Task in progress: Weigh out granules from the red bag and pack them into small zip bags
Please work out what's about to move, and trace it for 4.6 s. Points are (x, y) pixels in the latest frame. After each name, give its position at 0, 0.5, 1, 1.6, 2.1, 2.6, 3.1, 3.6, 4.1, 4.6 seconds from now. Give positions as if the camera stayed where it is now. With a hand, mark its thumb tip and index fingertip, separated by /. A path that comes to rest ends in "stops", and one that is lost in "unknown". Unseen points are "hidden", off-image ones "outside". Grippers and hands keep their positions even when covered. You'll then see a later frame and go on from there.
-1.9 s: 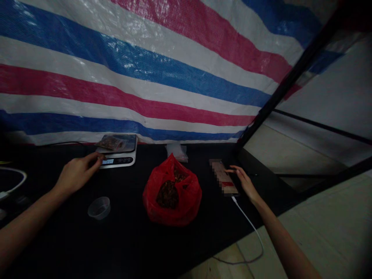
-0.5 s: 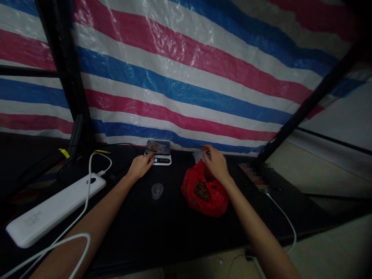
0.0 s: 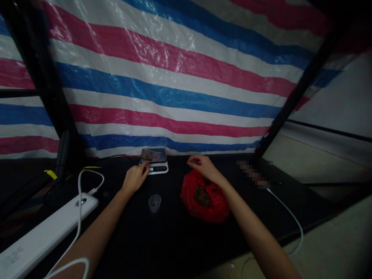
small zip bag of brown granules: (151, 156) (151, 156) (155, 155) (158, 166) (170, 181) (170, 182) (171, 182) (173, 182) (173, 183) (174, 186)
left hand: (149, 168)/(149, 168) (148, 166)/(149, 163) (159, 159)/(159, 153) (156, 159)/(154, 158) (169, 171)/(166, 171) (170, 171)/(168, 171) (170, 169)/(167, 169) (171, 170)/(170, 173) (175, 172)/(175, 174) (178, 176)/(178, 178)
right hand: (190, 164)/(187, 165) (191, 171)/(188, 171) (191, 169)/(186, 169) (186, 173)/(183, 163) (180, 178)/(179, 173) (183, 172)/(182, 173) (183, 171)/(183, 172) (184, 172)/(183, 173) (182, 174)/(182, 177) (181, 176)/(180, 178)

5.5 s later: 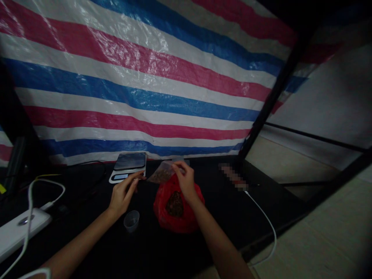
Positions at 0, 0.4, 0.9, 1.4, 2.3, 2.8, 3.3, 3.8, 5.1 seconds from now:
small zip bag of brown granules: (162, 173) (199, 176) stops
left hand: (138, 182)/(143, 172) (141, 182)/(146, 181) (142, 181)/(144, 183) (145, 182)/(144, 186) (146, 183)/(144, 188) stops
right hand: (175, 165)/(172, 166) (206, 165)/(205, 164) (228, 163)/(224, 163) (240, 163)/(233, 165) (238, 170)/(232, 171) (243, 172)/(238, 168) (242, 171)/(236, 166) (238, 175)/(237, 165) (242, 180)/(240, 171)

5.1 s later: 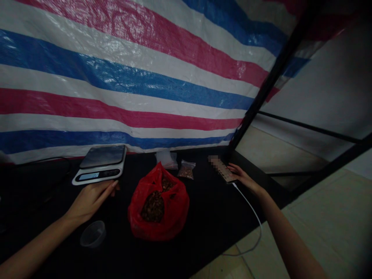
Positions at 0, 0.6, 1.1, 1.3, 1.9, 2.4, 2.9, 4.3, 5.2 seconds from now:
smartphone with white charging cable: (223, 170) (223, 170) (223, 170) (223, 170) (223, 170) (223, 170) (219, 168) (210, 183) (210, 183)
right hand: (231, 174)/(229, 164) (230, 178)/(228, 165) (228, 176)/(227, 166) (229, 175)/(227, 165) (230, 180)/(228, 164) (227, 176)/(226, 164) (220, 179)/(229, 158) (215, 179)/(216, 166) (214, 177)/(214, 167)

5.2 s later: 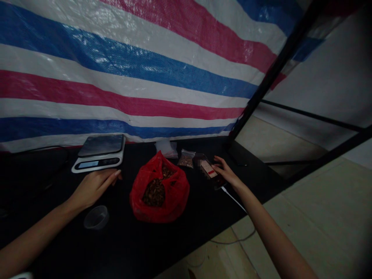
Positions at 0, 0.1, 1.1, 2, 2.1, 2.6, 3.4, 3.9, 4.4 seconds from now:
right hand: (213, 165)/(213, 156) (214, 165)/(214, 156) (215, 174)/(220, 157) (216, 153)/(209, 151) (214, 152)/(208, 148) (210, 156)/(203, 152) (214, 171)/(209, 162) (225, 176)/(229, 162) (239, 183)/(235, 173)

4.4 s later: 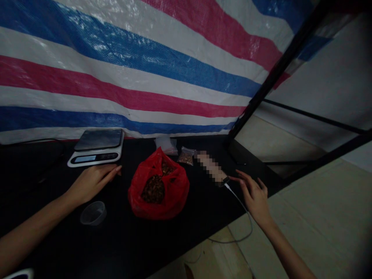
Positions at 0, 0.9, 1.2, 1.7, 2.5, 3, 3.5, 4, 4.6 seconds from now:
small zip bag of brown granules: (187, 157) (187, 157) (187, 157) (187, 157) (187, 157) (187, 157) (188, 155) (179, 155) (179, 158)
smartphone with white charging cable: (212, 168) (212, 168) (212, 168) (212, 170) (224, 155) (222, 151) (224, 155) stops
right hand: (240, 181)/(236, 172) (220, 173)/(218, 162) (231, 181)/(228, 169) (214, 183)/(233, 161) (226, 163)/(239, 150) (223, 152)/(229, 141) (175, 158)/(175, 152) (172, 166)/(169, 159) (186, 152)/(188, 145)

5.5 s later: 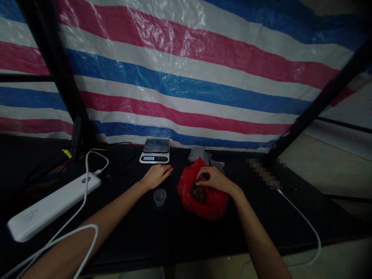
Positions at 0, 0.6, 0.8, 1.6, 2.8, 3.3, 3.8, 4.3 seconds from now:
empty clear zip bag: hidden hidden hidden (177, 155) (173, 163) (171, 163) (177, 165) (173, 160)
left hand: (173, 170)/(171, 176) (174, 170)/(171, 176) (173, 170)/(171, 176) (171, 163)/(172, 163) (176, 166)/(176, 167) (173, 165)/(173, 169) (173, 170)/(172, 175) (170, 167)/(168, 167)
right hand: (197, 184)/(198, 182) (208, 166)/(206, 165) (209, 159)/(208, 160) (182, 160)/(179, 159) (179, 166)/(175, 160) (177, 167)/(172, 164) (183, 163)/(180, 161) (182, 163)/(179, 160)

